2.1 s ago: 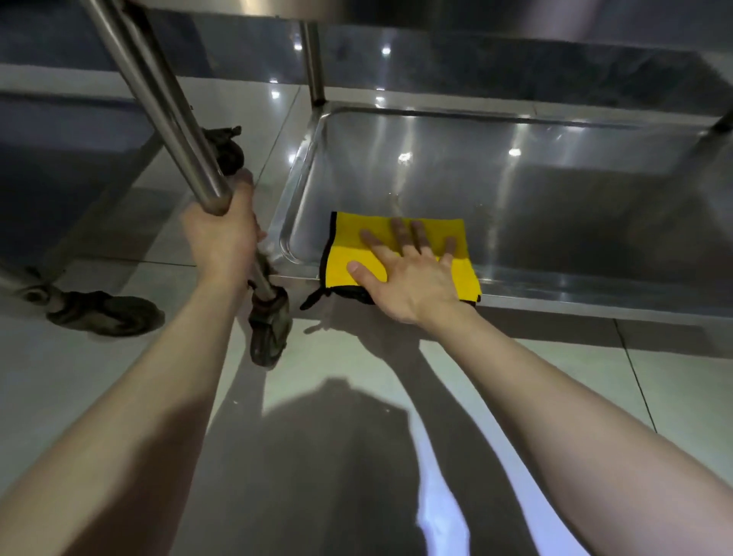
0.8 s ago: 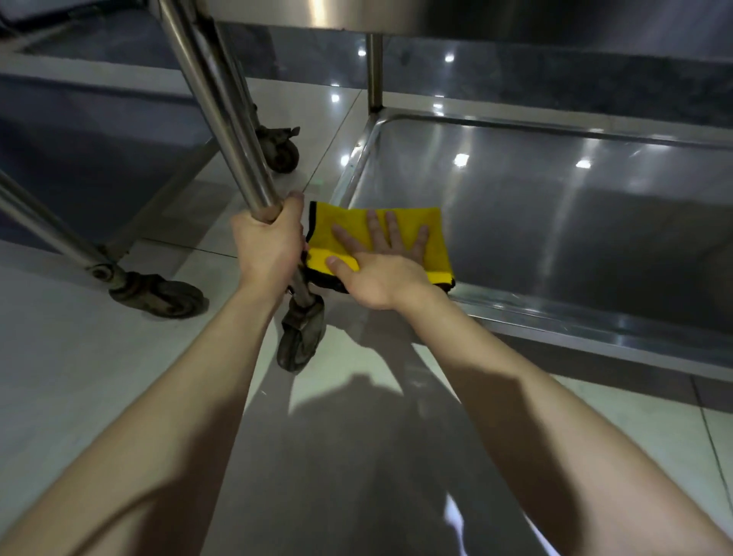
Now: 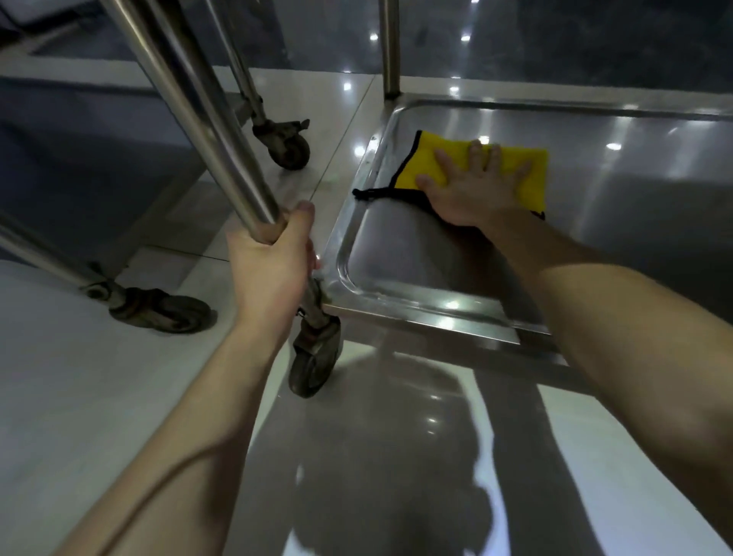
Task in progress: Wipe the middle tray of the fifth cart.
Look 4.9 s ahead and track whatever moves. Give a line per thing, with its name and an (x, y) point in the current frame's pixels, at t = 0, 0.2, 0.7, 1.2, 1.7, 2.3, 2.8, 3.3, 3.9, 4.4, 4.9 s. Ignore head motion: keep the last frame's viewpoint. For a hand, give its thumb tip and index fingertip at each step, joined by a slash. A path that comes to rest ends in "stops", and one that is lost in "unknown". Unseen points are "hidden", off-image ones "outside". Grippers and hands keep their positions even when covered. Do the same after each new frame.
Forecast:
yellow cloth with black trim: (474, 177) (419, 166) (440, 267) (620, 301) (629, 212) (569, 231) outside outside (664, 235) (636, 303) (527, 278)
left hand: (302, 206)/(303, 241) (301, 206)/(301, 241) (304, 208)/(303, 237) (496, 328)/(451, 277) (533, 360)/(482, 249) (538, 362)/(481, 258) (564, 377)/(493, 276) (664, 395)/(606, 254) (619, 341)/(560, 227) (501, 306)/(442, 263) (283, 238)/(222, 193)
right hand: (422, 176)/(444, 150) (369, 170)/(387, 144) (397, 293)/(390, 252) (563, 309)/(562, 261) (574, 210)/(582, 177) (519, 248)/(513, 208) (726, 339)/(715, 285) (708, 250)/(710, 208) (617, 254)/(601, 208) (568, 335)/(567, 274) (464, 310)/(466, 253)

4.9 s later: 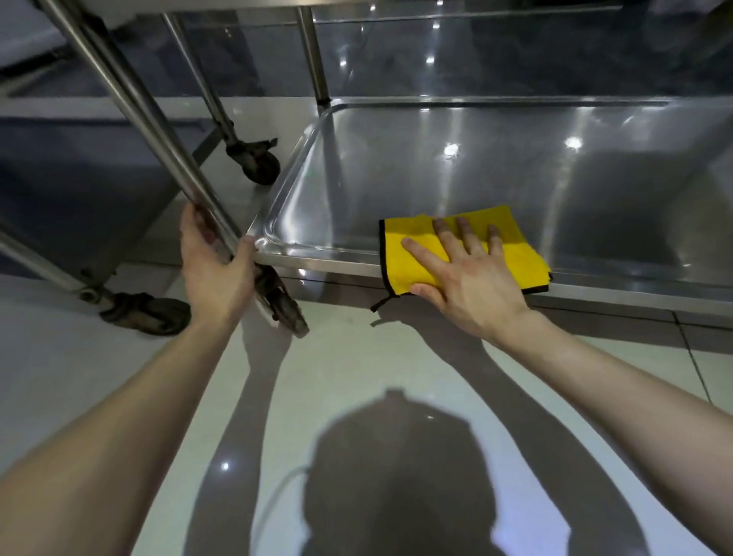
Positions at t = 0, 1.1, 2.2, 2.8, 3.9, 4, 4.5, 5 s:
yellow cloth with black trim: (462, 252) (581, 263) (658, 148) outside outside outside (636, 190) (636, 210)
left hand: (252, 232)/(198, 198) (472, 263)/(459, 229) (600, 284)/(583, 228) (611, 284)/(584, 226) (627, 277)/(586, 223) (615, 278)/(586, 222) (621, 278)/(554, 226) (479, 268)/(435, 220)
right hand: (413, 284)/(412, 236) (549, 306)/(536, 254) (608, 151)/(621, 129) (725, 189)/outside outside (706, 174)/(725, 153) (593, 206)/(591, 174) (588, 225)/(588, 188)

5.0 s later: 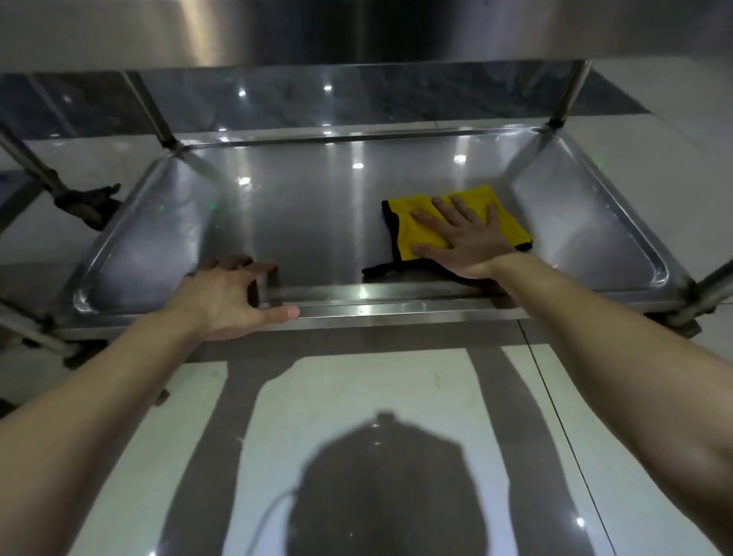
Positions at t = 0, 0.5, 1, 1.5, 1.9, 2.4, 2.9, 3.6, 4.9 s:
yellow cloth with black trim: (454, 226) (341, 194) (334, 258) (308, 244) (231, 215) (195, 283) (196, 278) (144, 296) (36, 320)
left hand: (305, 306)/(277, 258) (302, 303)/(274, 251) (303, 325)/(226, 278) (184, 338)/(145, 300) (170, 322)/(146, 298) (125, 315)/(127, 292) (247, 289)/(251, 253) (209, 290)/(198, 259) outside
right hand: (416, 245)/(418, 209) (301, 212)/(309, 183) (306, 292)/(300, 254) (265, 269)/(268, 233) (185, 240)/(193, 210) (193, 319)/(193, 261) (244, 329)/(292, 257) (232, 337)/(289, 259) (107, 326)/(121, 302)

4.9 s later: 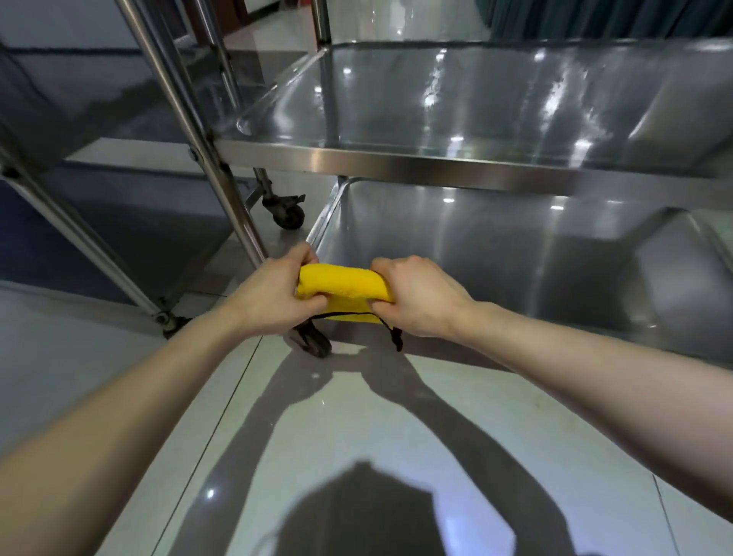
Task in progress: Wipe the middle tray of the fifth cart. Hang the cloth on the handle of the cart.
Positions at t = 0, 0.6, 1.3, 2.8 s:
yellow cloth with black trim: (344, 291) (362, 280) hidden outside
left hand: (324, 301)/(316, 276) (334, 267)/(327, 244) unknown
right hand: (373, 302)/(382, 290) (389, 284)/(397, 267) unknown

